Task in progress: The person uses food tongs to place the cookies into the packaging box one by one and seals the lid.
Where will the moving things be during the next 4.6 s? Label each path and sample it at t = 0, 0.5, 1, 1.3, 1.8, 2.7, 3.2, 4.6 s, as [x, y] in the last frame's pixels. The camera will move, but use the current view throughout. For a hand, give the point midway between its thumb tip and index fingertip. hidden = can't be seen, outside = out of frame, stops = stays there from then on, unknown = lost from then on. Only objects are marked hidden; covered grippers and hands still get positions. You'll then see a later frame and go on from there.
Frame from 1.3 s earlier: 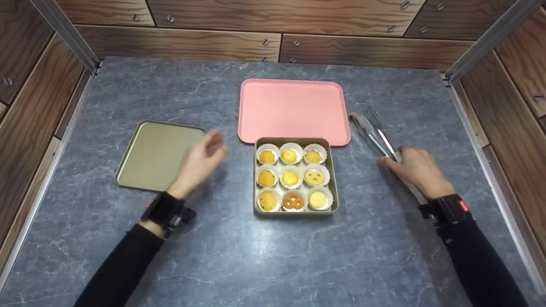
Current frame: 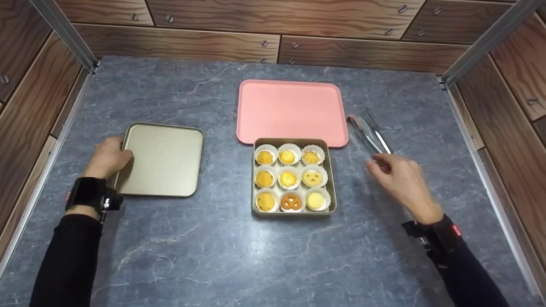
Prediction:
square gold tin lid: [160, 159] [165, 118] [236, 103] [290, 127] [305, 163] [301, 158] [298, 166] [295, 174]
left hand: [142, 157] [148, 135] [211, 128] [249, 142] [279, 170] [255, 153] [267, 163] [265, 171]
right hand: [375, 162] [375, 162] [360, 157] [351, 150] [346, 155] [344, 166] [341, 171] [338, 177]

